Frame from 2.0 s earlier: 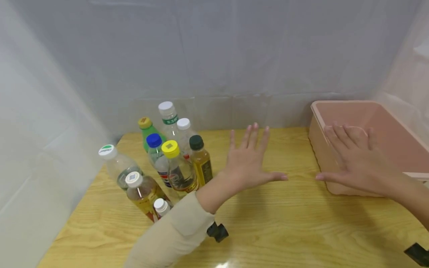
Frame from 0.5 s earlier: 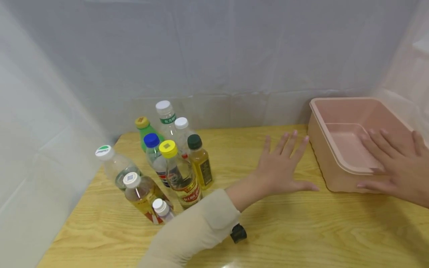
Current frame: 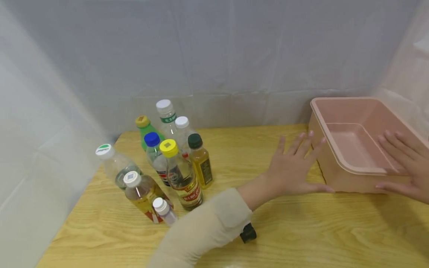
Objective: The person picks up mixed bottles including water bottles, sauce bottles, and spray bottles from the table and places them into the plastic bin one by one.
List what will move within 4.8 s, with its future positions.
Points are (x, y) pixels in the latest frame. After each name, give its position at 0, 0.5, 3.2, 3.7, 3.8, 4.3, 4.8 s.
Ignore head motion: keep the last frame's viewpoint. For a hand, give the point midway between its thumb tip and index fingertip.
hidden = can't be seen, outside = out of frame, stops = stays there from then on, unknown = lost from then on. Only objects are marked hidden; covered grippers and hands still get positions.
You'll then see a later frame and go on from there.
pink plastic bin: (369, 144) (369, 144) (359, 144) (355, 147) (354, 147) (348, 147) (340, 148)
left hand: (319, 164) (337, 170) (337, 169) (331, 170) (330, 171) (321, 170) (310, 171)
right hand: (369, 162) (379, 163) unknown

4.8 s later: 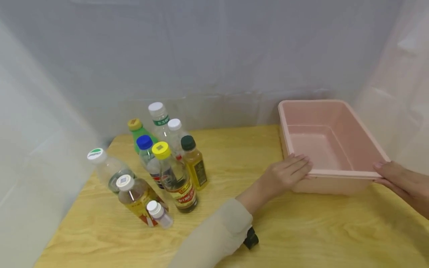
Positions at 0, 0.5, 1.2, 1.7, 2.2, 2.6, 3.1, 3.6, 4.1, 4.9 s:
pink plastic bin: (330, 146) (322, 146) (308, 147) (299, 149) (291, 151) (283, 154) (275, 159) (270, 164) (264, 171) (257, 172)
left hand: (302, 169) (294, 170) (279, 171) (271, 173) (263, 179) (256, 185) (249, 193) (243, 204) (235, 215) (224, 219)

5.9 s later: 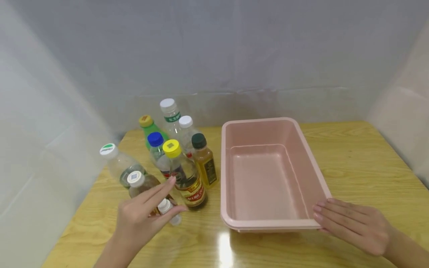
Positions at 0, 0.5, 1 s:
left hand: (176, 193) (168, 194) (168, 201)

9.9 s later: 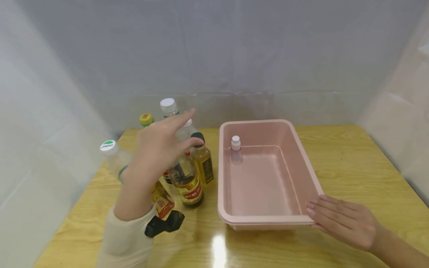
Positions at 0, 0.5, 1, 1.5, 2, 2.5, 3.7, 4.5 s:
yellow-capped sauce bottle: (185, 177) (185, 177) (185, 177) (185, 177) (185, 177) (185, 177) (187, 172) (188, 167)

